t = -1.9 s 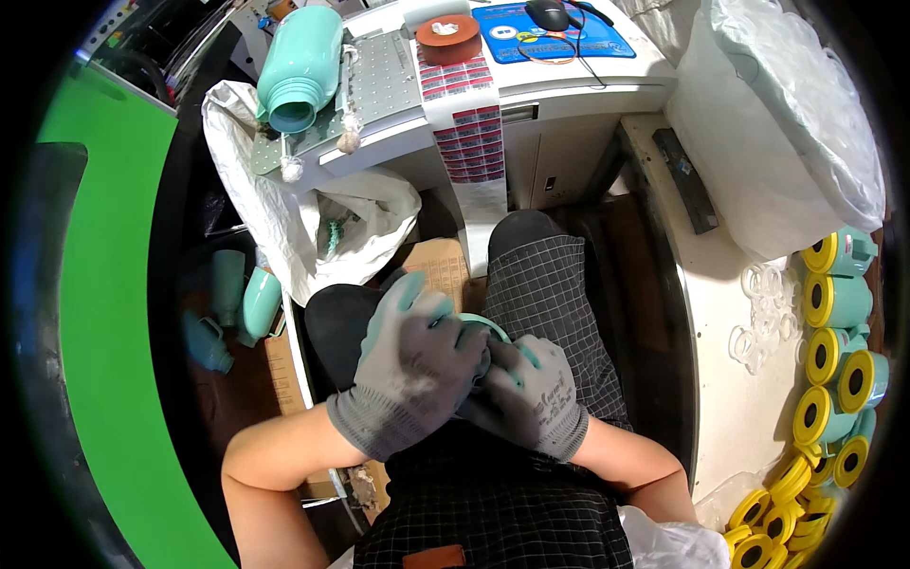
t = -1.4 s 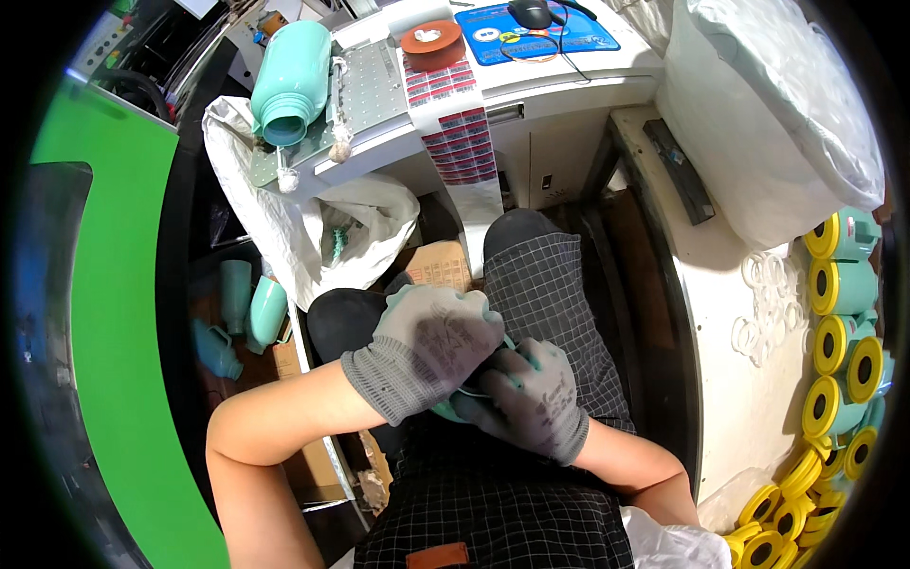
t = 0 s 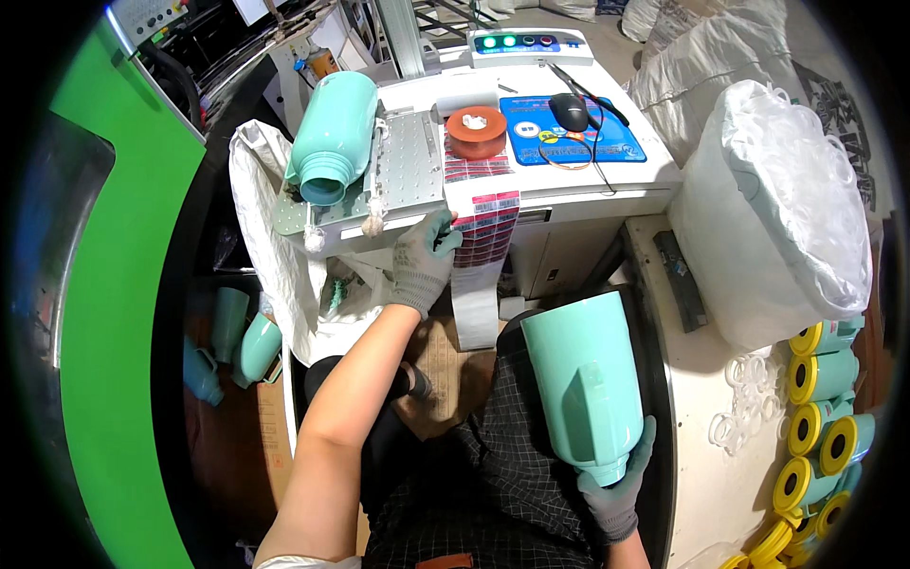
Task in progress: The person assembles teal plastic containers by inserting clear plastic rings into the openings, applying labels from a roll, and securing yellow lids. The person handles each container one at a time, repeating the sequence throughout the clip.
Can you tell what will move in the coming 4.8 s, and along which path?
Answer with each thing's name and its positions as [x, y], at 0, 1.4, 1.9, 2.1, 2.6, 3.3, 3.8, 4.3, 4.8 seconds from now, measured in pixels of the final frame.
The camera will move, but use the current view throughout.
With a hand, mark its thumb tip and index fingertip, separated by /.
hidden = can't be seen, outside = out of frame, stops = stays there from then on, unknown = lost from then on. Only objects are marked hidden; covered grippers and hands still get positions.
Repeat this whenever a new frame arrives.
teal plastic container with handle: [586, 384] [570, 395] [605, 294] [575, 211] [343, 125] stops
teal plastic container with handle: [334, 135] [334, 135] [318, 134] [305, 225] [391, 457] [443, 457] [459, 438] [454, 434] [472, 467]
yellow lid with black center: hidden hidden hidden hidden hidden hidden hidden [745, 523] [731, 469]
small red label sticker: hidden [538, 361] [600, 222] [531, 146] hidden hidden hidden hidden hidden
left hand: [458, 237]/[450, 213] [520, 368]/[499, 359] [332, 202]/[350, 173] [340, 303]/[289, 266] [418, 445]/[389, 399] [396, 434]/[398, 373] [415, 402]/[418, 347] [425, 396]/[428, 345] [430, 439]/[425, 384]
right hand: [579, 475]/[649, 418] [553, 479]/[629, 436] [640, 398]/[686, 331] [587, 317]/[660, 249] [337, 200]/[313, 150] [565, 384]/[591, 352] [767, 528]/[793, 535] [712, 523]/[727, 509] [726, 473]/[743, 460]

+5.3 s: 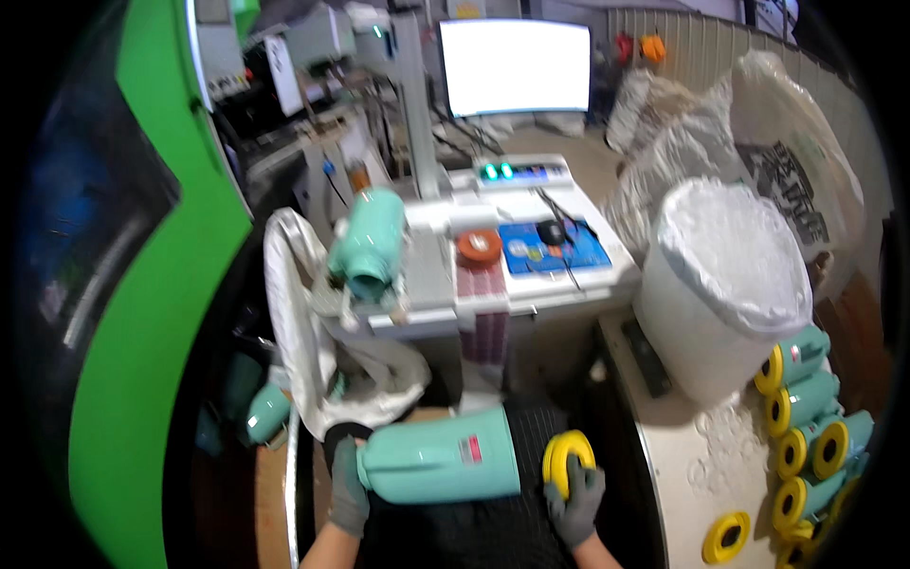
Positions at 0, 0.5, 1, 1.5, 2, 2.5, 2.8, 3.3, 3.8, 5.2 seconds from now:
teal plastic container with handle: [438, 458] [464, 462] [463, 463] [611, 485] [797, 318] hidden hidden hidden hidden hidden
teal plastic container with handle: [267, 413] [267, 413] [267, 413] [267, 413] [267, 413] [267, 413] [254, 426] [267, 383] [457, 460] [401, 461]
yellow lid with black center: [567, 462] [536, 435] [541, 441] [734, 393] [831, 337] hidden hidden hidden hidden hidden
left hand: [346, 442]/[360, 446] [386, 462]/[410, 451] [369, 464]/[384, 461] [470, 501]/[455, 463] [503, 520]/[497, 480] [279, 459]/[275, 466] [242, 447]/[245, 448] [282, 441]/[269, 433] [510, 514]/[505, 486] [462, 518]/[442, 456]
right hand: [555, 481]/[576, 456] [535, 482]/[552, 431] [550, 475]/[553, 440] [650, 482]/[641, 463] [723, 411]/[712, 394] [533, 445]/[531, 437] [539, 436]/[543, 429] [516, 449]/[515, 436] [515, 494]/[509, 475] [472, 500]/[472, 481]

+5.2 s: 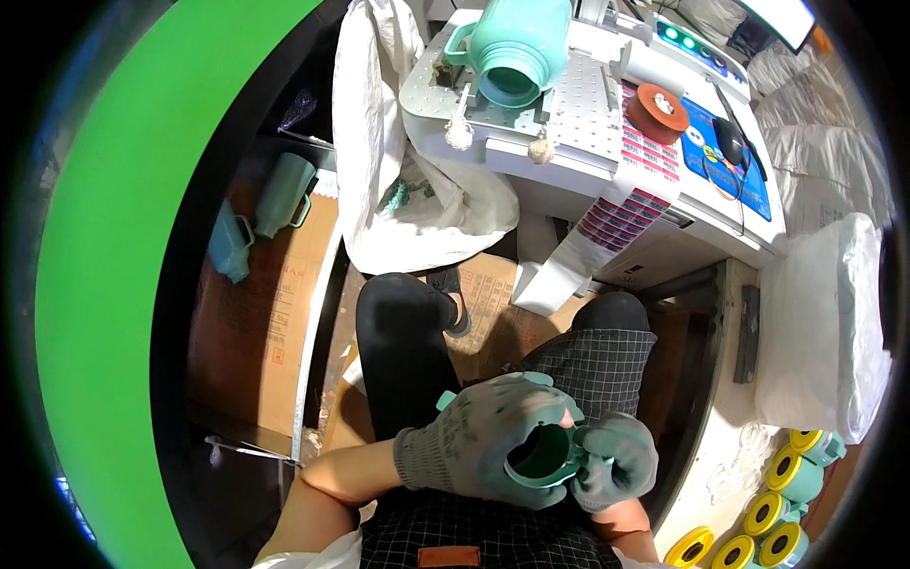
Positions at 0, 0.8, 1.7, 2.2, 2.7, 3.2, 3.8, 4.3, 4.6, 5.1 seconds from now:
teal plastic container with handle: [529, 434] [534, 430] [651, 491] [646, 492] [598, 464] [580, 476] [635, 472] [700, 386] [677, 392] [668, 391]
strip of red labels: [621, 218] [621, 218] [621, 218] [621, 218] [621, 218] [621, 218] [621, 218] [609, 208] [610, 221] [634, 197]
clear plastic ring: hidden hidden hidden [647, 389] [557, 434] hidden hidden hidden hidden hidden
teal plastic scrap piece: [580, 458] [562, 284] hidden hidden hidden hidden hidden hidden hidden hidden
left hand: [554, 495]/[571, 413] [524, 483]/[541, 418] [546, 466]/[602, 413] [582, 469]/[630, 409] [558, 461]/[561, 422] [548, 408]/[562, 390] [581, 484]/[605, 425] [595, 237]/[575, 211] [590, 231]/[577, 193] [597, 216]/[592, 199]
right hand: [567, 465]/[580, 442] [543, 292]/[566, 253] [723, 469]/[727, 463] [631, 441]/[642, 421] [535, 481]/[564, 445] [529, 455]/[552, 440] [621, 487]/[665, 460] [683, 473]/[703, 440] [639, 471]/[693, 447] [612, 469]/[684, 444]

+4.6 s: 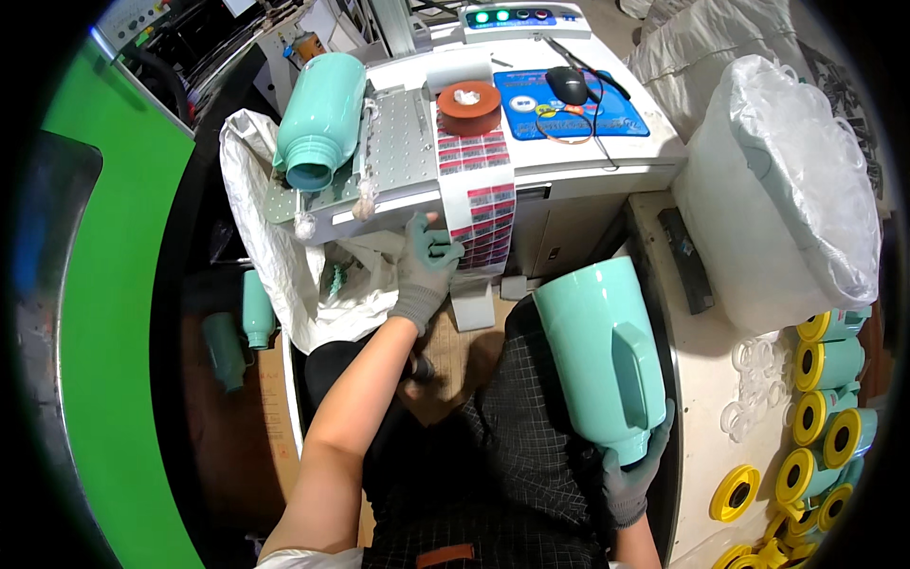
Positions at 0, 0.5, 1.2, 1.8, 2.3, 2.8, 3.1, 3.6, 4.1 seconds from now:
teal plastic container with handle: [320, 119] [320, 119] [320, 119] [320, 119] [273, 296] [383, 462] [406, 463] [429, 452] [406, 394]
teal plastic container with handle: [604, 358] [582, 363] [579, 373] [617, 349] [500, 165] [289, 123] [304, 124] stops
yellow lid with black center: [735, 492] [735, 492] [735, 492] [735, 492] hidden hidden hidden [737, 496] [623, 401]
strip of red labels: [481, 225] [476, 196] [473, 215] stops
small red label sticker: hidden hidden [540, 345] [621, 291] [454, 100] hidden hidden hidden hidden
left hand: [461, 245]/[437, 217] [448, 232]/[438, 219] [524, 343]/[531, 347] [376, 250]/[334, 216] [326, 381]/[257, 343] [411, 459]/[381, 405] [413, 462]/[393, 399] [372, 420]/[363, 363] [309, 363]/[318, 333]
right hand: [607, 449]/[669, 400] [573, 458]/[648, 404] [560, 462]/[633, 427] [614, 443]/[678, 397] [538, 288]/[604, 203] [323, 179]/[289, 156] [313, 188]/[302, 161] [718, 457]/[741, 446] [656, 403]/[659, 388]

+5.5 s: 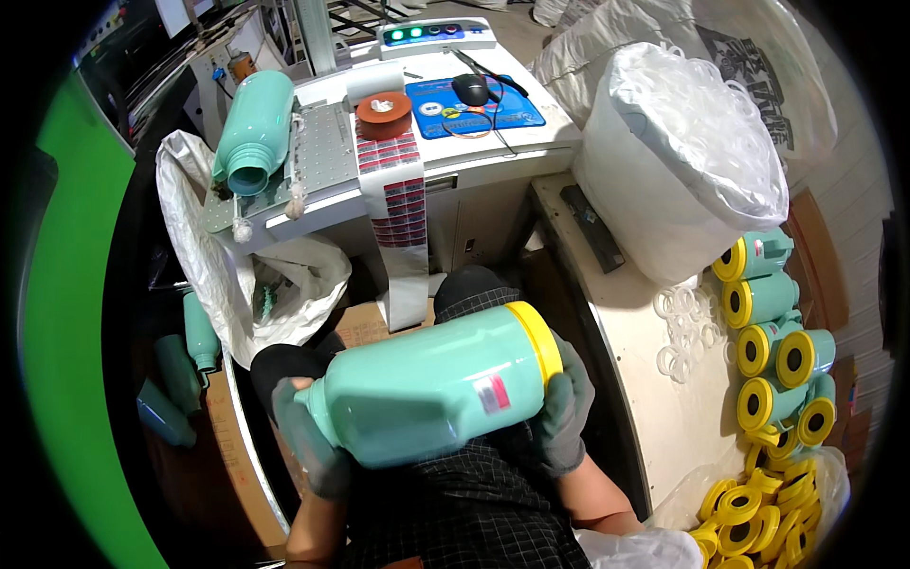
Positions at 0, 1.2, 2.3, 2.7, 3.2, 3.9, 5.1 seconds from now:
teal plastic container with handle: [427, 390] [772, 222] hidden hidden hidden hidden hidden
teal plastic container with handle: [200, 331] [200, 331] [191, 339] [352, 424] [383, 427] [409, 433] [456, 410]
yellow lid with black center: [537, 346] [798, 229] hidden hidden hidden hidden hidden
left hand: [311, 404]/[320, 392] [457, 430]/[442, 389] [208, 365]/[206, 365] [382, 451]/[384, 433] [494, 425]/[482, 358] [502, 466]/[526, 390] [428, 446]/[443, 389]
right hand: [560, 367]/[532, 333] [684, 305]/[663, 283] [426, 384]/[419, 383] [442, 422]/[428, 402] [485, 419]/[483, 410] [517, 455]/[520, 437] [618, 358]/[616, 355]

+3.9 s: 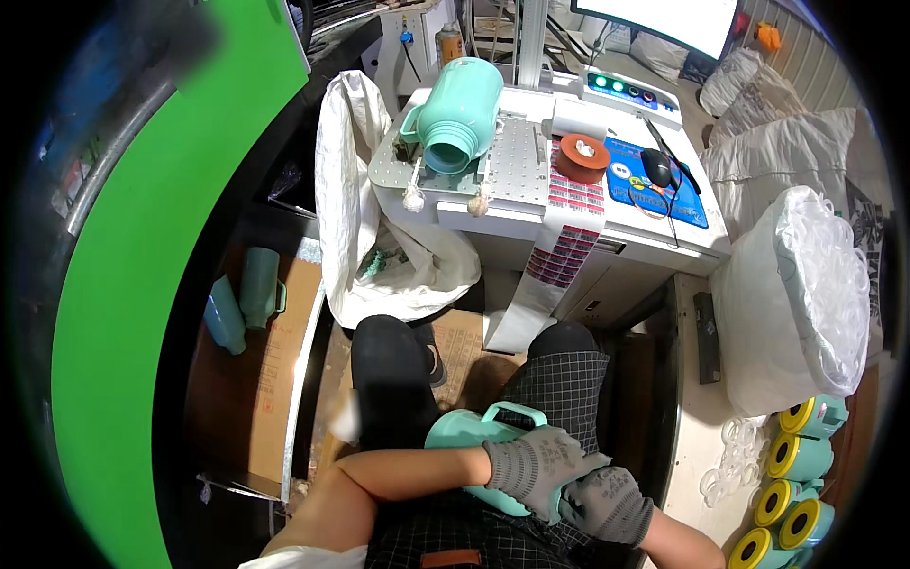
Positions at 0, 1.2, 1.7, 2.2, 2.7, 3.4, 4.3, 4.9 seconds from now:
teal plastic container with handle: [486, 452] [622, 457] [634, 470] [634, 476] [650, 478] [596, 465] [679, 444] [674, 372]
clear plastic ring: hidden hidden hidden [732, 442] [578, 402] hidden hidden hidden
left hand: [546, 514]/[599, 458] [505, 473]/[547, 430] [527, 467]/[566, 426] [532, 467]/[566, 423] [531, 461]/[582, 414] [514, 437]/[532, 406] [533, 456]/[538, 397] [528, 269]/[520, 249]
right hand: [562, 509]/[571, 495] [677, 461]/[676, 458] [734, 437]/[738, 438] [730, 438]/[735, 440] [562, 439]/[568, 425] [489, 464]/[518, 438] [589, 484]/[623, 459] [629, 467]/[676, 435]

